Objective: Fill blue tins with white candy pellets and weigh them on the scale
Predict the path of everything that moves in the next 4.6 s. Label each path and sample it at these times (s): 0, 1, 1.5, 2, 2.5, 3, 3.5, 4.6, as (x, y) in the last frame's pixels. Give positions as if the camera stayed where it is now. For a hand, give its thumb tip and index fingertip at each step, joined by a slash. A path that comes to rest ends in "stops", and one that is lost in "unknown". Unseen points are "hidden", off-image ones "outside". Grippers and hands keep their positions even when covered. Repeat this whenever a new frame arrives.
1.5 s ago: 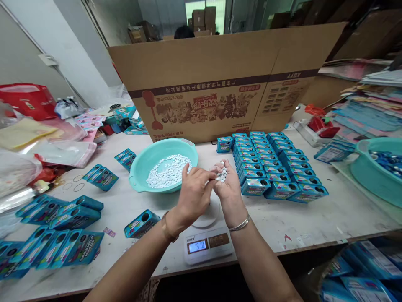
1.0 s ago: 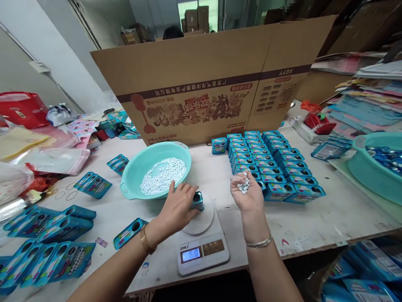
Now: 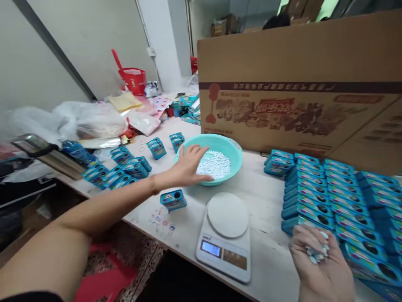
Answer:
blue candy tin: (173, 200) (235, 204) (226, 203) (231, 202) stops
handful of white candy pellets: (319, 250) (294, 229) (281, 209) (263, 193) (250, 194) (250, 193) (248, 193) (251, 191)
left hand: (212, 180)/(211, 150) (239, 221)/(246, 192) (216, 204)/(213, 176) (242, 217)/(241, 191) (243, 212)/(242, 200) (243, 213)/(240, 201) stops
right hand: (318, 237)/(328, 239) (295, 214)/(298, 218) (282, 193)/(285, 199) (267, 177)/(267, 184) (256, 178)/(257, 188) (252, 179)/(253, 189) stops

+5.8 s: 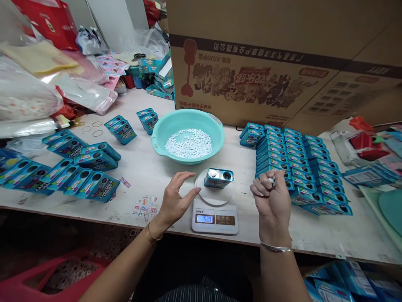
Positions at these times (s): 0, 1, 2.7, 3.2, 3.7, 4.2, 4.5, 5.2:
blue candy tin: (219, 178) (222, 178) (264, 137) (249, 143) stops
blue candy tin: (150, 122) (150, 122) (150, 122) (150, 122) (142, 135) (154, 193) (160, 195) (160, 208)
blue candy tin: (145, 114) (145, 114) (145, 114) (145, 114) (140, 126) (153, 181) (157, 184) (155, 187)
handful of white candy pellets: (271, 180) (285, 190) hidden hidden (260, 166) hidden hidden hidden
left hand: (197, 187)/(195, 175) (223, 173)/(222, 176) (263, 145)/(271, 121) (150, 113)/(137, 88) (146, 136)/(144, 123) (152, 200)/(159, 173) (159, 199)/(160, 182) (158, 211)/(166, 205)
right hand: (281, 165)/(270, 178) (294, 176)/(282, 187) unknown

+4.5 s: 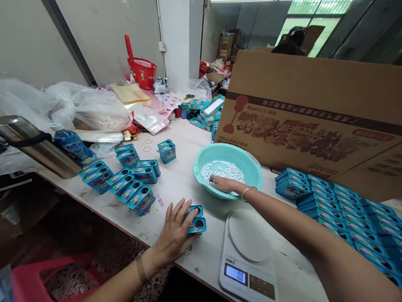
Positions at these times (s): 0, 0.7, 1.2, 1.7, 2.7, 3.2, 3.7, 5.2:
blue candy tin: (195, 226) (199, 243) (262, 224) (273, 231) (267, 223) (266, 223) (266, 225) (268, 227)
handful of white candy pellets: hidden (231, 173) (256, 172) (318, 216) (292, 215) (298, 214) (332, 234) (353, 256)
left hand: (192, 229)/(198, 212) (194, 245)/(205, 242) (252, 229)/(267, 218) (276, 242)/(269, 195) (273, 236)/(272, 216) (274, 234)/(272, 218) (270, 239)/(268, 210) (260, 219)/(260, 220)
right hand: (208, 185)/(208, 184) (232, 163)/(231, 165) (257, 160)/(258, 163) (321, 196)/(323, 202) (304, 198)/(294, 205) (302, 198)/(300, 207) (337, 214)/(337, 226) (366, 238)/(354, 247)

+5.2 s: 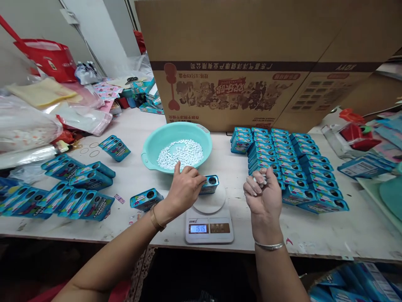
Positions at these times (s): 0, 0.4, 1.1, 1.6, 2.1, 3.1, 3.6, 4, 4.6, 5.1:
blue candy tin: (209, 184) (210, 183) (205, 185) (209, 183) (219, 167) (240, 153) stops
blue candy tin: (146, 200) (146, 200) (146, 200) (146, 200) (146, 200) (146, 200) (158, 192) (210, 183) (205, 184) (208, 183)
handful of white candy pellets: (264, 180) (266, 183) (266, 185) (276, 193) (278, 191) hidden hidden (264, 202) (252, 177) (230, 165)
left hand: (203, 180)/(205, 181) (211, 176)/(215, 180) (187, 157)/(186, 140) (208, 192)/(211, 166) (215, 170)/(218, 164) (169, 174)/(159, 146) (166, 196)/(164, 188) (212, 190)/(213, 181) (193, 193)/(184, 170) (216, 193)/(211, 169)
right hand: (270, 164)/(265, 173) (272, 166)/(268, 176) (268, 169)/(269, 176) (281, 178)/(283, 185) (282, 180)/(282, 185) (254, 187)/(261, 188) (241, 178)/(246, 179) (266, 188)/(268, 193) (251, 164)/(252, 172) (232, 146)/(229, 157)

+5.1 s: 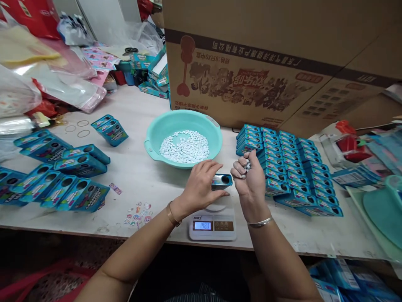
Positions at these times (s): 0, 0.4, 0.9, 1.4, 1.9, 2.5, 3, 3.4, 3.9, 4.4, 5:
blue candy tin: (220, 181) (223, 180) (221, 180) (217, 183) (217, 183) (207, 160) (180, 133) (177, 132) (220, 183) stops
handful of white candy pellets: (247, 165) (234, 170) hidden hidden hidden hidden hidden hidden hidden hidden hidden
left hand: (229, 193)/(225, 167) (230, 187)/(227, 175) (226, 189)/(221, 168) (180, 201)/(178, 191) (206, 196)/(200, 175) (210, 165)/(202, 151) (183, 137)/(179, 128) (182, 137)/(178, 127) (221, 189)/(216, 176) (195, 192)/(183, 169) (187, 196)/(176, 171)
right hand: (253, 146)/(247, 157) (243, 151)/(241, 160) (260, 155)/(262, 163) (283, 196)/(287, 201) (275, 194)/(275, 201) (266, 180)/(266, 187) (269, 181)/(269, 187) (272, 184)/(273, 191) (275, 187)/(275, 194) (277, 193)/(279, 200) (278, 193)/(281, 200)

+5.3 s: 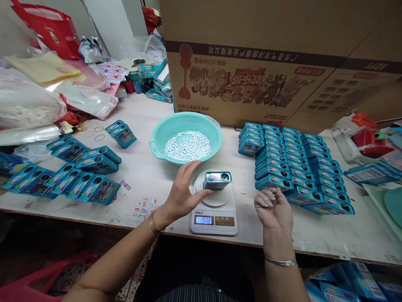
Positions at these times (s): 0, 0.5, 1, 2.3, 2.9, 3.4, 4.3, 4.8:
blue candy tin: (217, 180) (209, 155) (190, 135) (220, 181) (254, 152) (243, 154) hidden hidden
pair of blue candy tins: (104, 190) (104, 190) (104, 190) (104, 190) (104, 190) (104, 190) (106, 192) (144, 193)
left hand: (210, 189)/(203, 162) (213, 161)/(209, 147) (196, 140)/(191, 128) (223, 190)/(222, 160) (250, 158)/(251, 152) (198, 165)/(177, 138) (111, 193)/(86, 183) (145, 198)/(138, 186)
right hand: (274, 186)/(276, 193) (269, 183)/(270, 189) (273, 185)/(274, 190) (283, 193)/(286, 199) (287, 196)/(289, 202) unknown

